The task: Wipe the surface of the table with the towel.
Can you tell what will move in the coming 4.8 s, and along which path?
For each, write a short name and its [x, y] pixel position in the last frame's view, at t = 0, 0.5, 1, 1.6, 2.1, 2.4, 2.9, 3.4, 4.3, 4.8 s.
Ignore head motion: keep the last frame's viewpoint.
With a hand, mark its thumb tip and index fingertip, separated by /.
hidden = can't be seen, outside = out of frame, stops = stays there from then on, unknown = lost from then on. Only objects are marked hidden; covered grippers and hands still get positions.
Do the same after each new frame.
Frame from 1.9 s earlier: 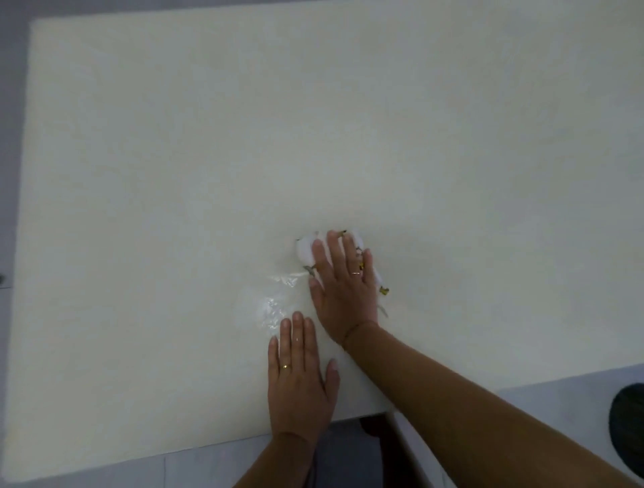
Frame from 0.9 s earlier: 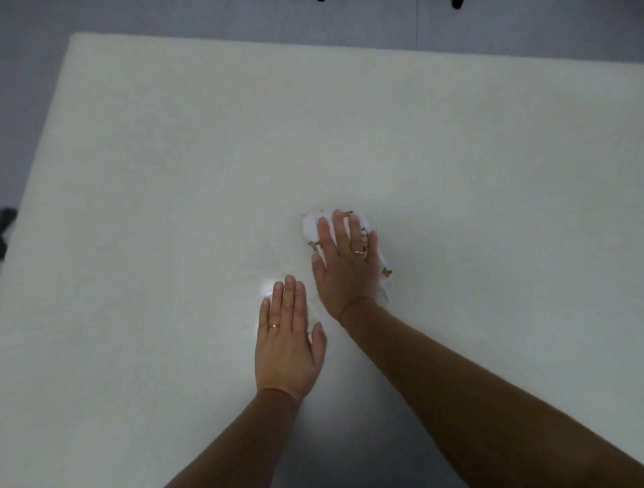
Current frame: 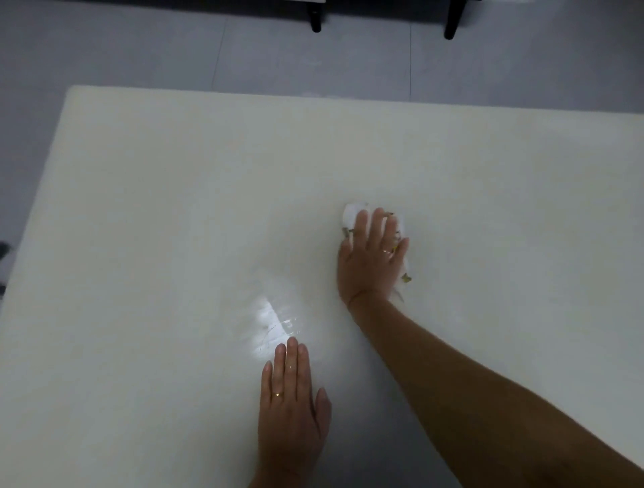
white patterned towel: [375, 239] [380, 208] [370, 177] [346, 143] [382, 128] [480, 128] [477, 163] [496, 197] [444, 277] [440, 315]
left hand: [317, 387]/[298, 349] [347, 284]/[325, 254] [347, 287]/[326, 254] [367, 256]/[347, 226] [368, 259]/[347, 229] [368, 258]/[347, 227] [383, 282]/[358, 253] [405, 327]/[378, 290] [427, 403]/[400, 364] [426, 408]/[401, 365]
right hand: [347, 240]/[363, 211] [351, 208]/[370, 180] [343, 175]/[359, 149] [325, 153]/[327, 133] [360, 130]/[370, 108] [460, 127]/[474, 106] [456, 167]/[469, 141] [476, 199]/[487, 176] [430, 292]/[424, 262] [424, 333]/[419, 297]

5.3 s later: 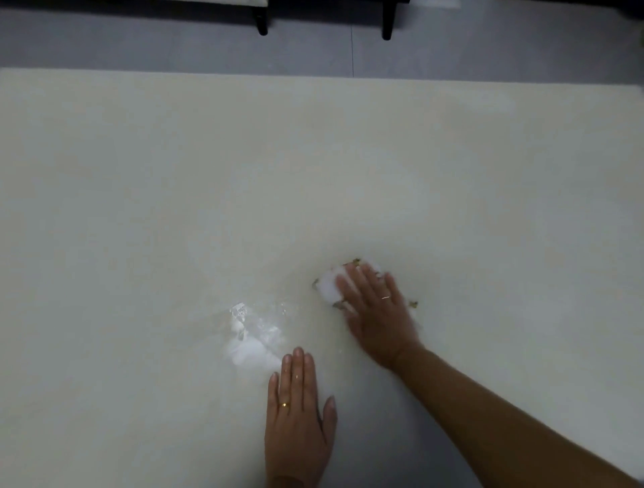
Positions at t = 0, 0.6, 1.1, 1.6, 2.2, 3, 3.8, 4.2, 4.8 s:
white patterned towel: [364, 292] [402, 320] [405, 367] [412, 411] [404, 447] [451, 450] [497, 431] [510, 401] [479, 346]
left hand: [327, 391]/[304, 356] [326, 396]/[304, 356] [319, 447]/[292, 407] [314, 471]/[294, 426] [353, 487]/[332, 441] [398, 432]/[381, 401] [389, 439]/[362, 392] [383, 438]/[360, 393] [402, 418]/[384, 373]
right hand: [348, 305]/[345, 275] [383, 330]/[388, 299] [386, 382]/[390, 345] [398, 430]/[398, 387] [411, 467]/[400, 451] [480, 455]/[491, 419] [462, 415]/[484, 385] [482, 388]/[499, 356] [452, 332]/[466, 308]

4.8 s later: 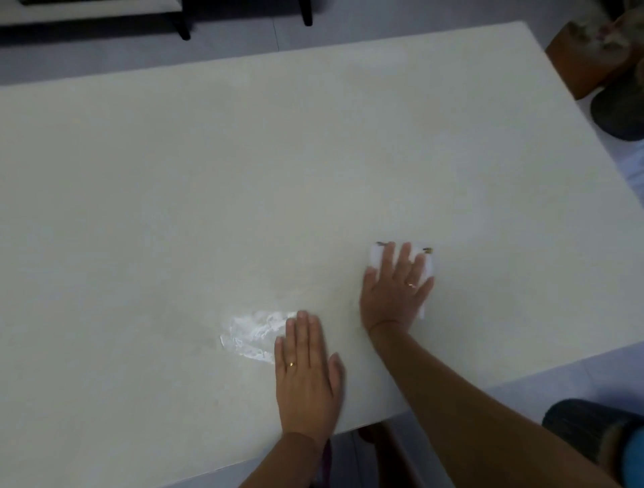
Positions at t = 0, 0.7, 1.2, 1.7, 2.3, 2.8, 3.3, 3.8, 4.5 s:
white patterned towel: [399, 279] [354, 225] [344, 205] [348, 178] [343, 149] [340, 144] [344, 119] [331, 101] [364, 58]
left hand: [330, 355]/[311, 319] [340, 300]/[322, 272] [340, 305]/[321, 275] [334, 239]/[314, 219] [334, 244]/[313, 221] [334, 244]/[313, 220] [328, 178]/[306, 162] [329, 178]/[306, 160] [359, 155]/[337, 140]
right hand: [370, 270]/[385, 248] [333, 232]/[329, 209] [325, 218]/[320, 194] [332, 187]/[325, 167] [330, 157]/[322, 141] [329, 153]/[321, 136] [334, 126]/[327, 115] [320, 111]/[311, 98] [349, 56]/[357, 39]

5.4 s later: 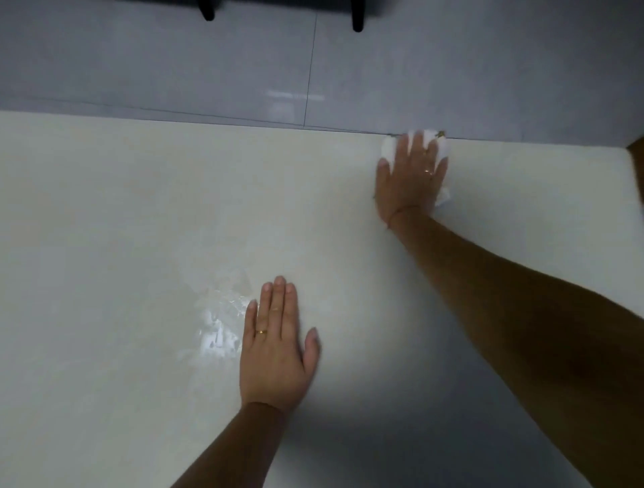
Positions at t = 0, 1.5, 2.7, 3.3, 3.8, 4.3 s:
white patterned towel: [413, 167] [465, 296] [413, 420] outside outside outside
left hand: [307, 328]/[286, 287] [336, 404]/[310, 362] [339, 452]/[315, 401] outside/[323, 472] outside/[317, 478] outside
right hand: [386, 163]/[407, 135] [439, 296]/[453, 263] [383, 424]/[403, 380] outside/[375, 460] outside outside

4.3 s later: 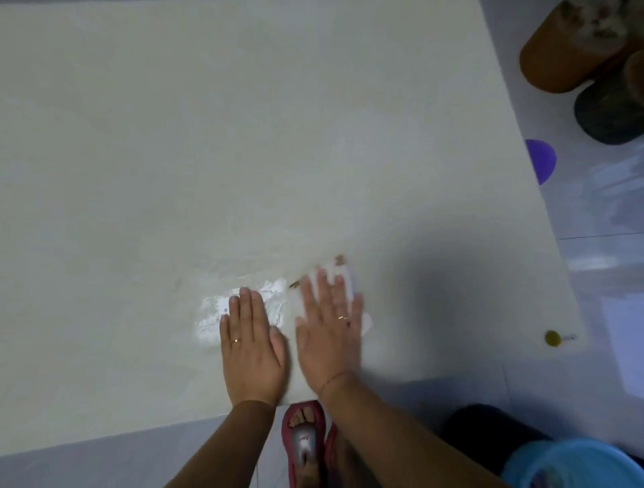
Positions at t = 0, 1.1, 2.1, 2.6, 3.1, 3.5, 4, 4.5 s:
white patterned towel: [329, 302] [377, 350] [420, 309] [402, 257] [383, 220] [411, 168] [383, 126] [370, 103]
left hand: [268, 328]/[250, 294] [274, 328]/[256, 294] [363, 281]/[341, 250] [362, 283]/[341, 252] [362, 283]/[341, 255] [356, 201]/[335, 175] [357, 203]/[336, 177] [356, 206]/[336, 180]
right hand: [301, 314]/[311, 277] [348, 367]/[352, 327] [397, 331]/[397, 290] [382, 274]/[382, 238] [362, 237]/[360, 205] [388, 166]/[400, 145] [362, 125]/[374, 100] [348, 104]/[358, 77]

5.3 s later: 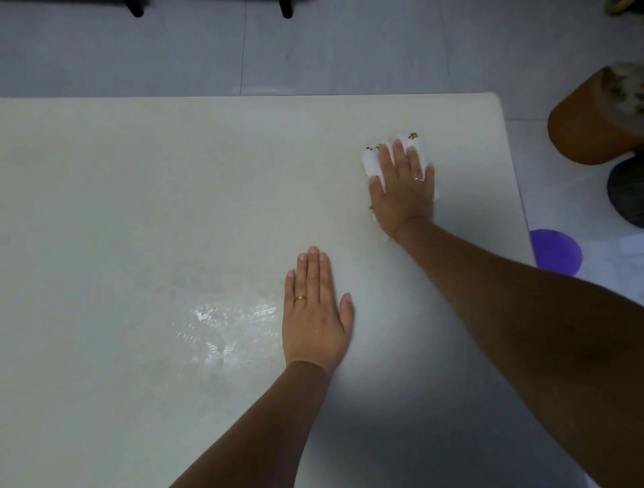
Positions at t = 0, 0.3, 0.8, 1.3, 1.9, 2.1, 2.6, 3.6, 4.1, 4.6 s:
white patterned towel: [399, 177] [344, 177] [337, 143] [380, 126] [421, 154] [457, 162] [452, 211] [432, 287] [452, 291] [447, 342]
left hand: [341, 291]/[317, 255] [340, 290]/[318, 256] [371, 261]/[349, 225] [371, 264]/[349, 228] [370, 265]/[349, 226] [370, 265]/[347, 226] [405, 368]/[381, 330] [404, 380]/[381, 337] stops
right hand: [377, 177]/[386, 148] [325, 195]/[318, 164] [316, 152]/[310, 121] [360, 135]/[363, 104] [410, 170]/[402, 147] [435, 164]/[450, 138] [429, 213]/[445, 183] [408, 306]/[413, 270] [425, 300]/[426, 264] [423, 364]/[416, 322]

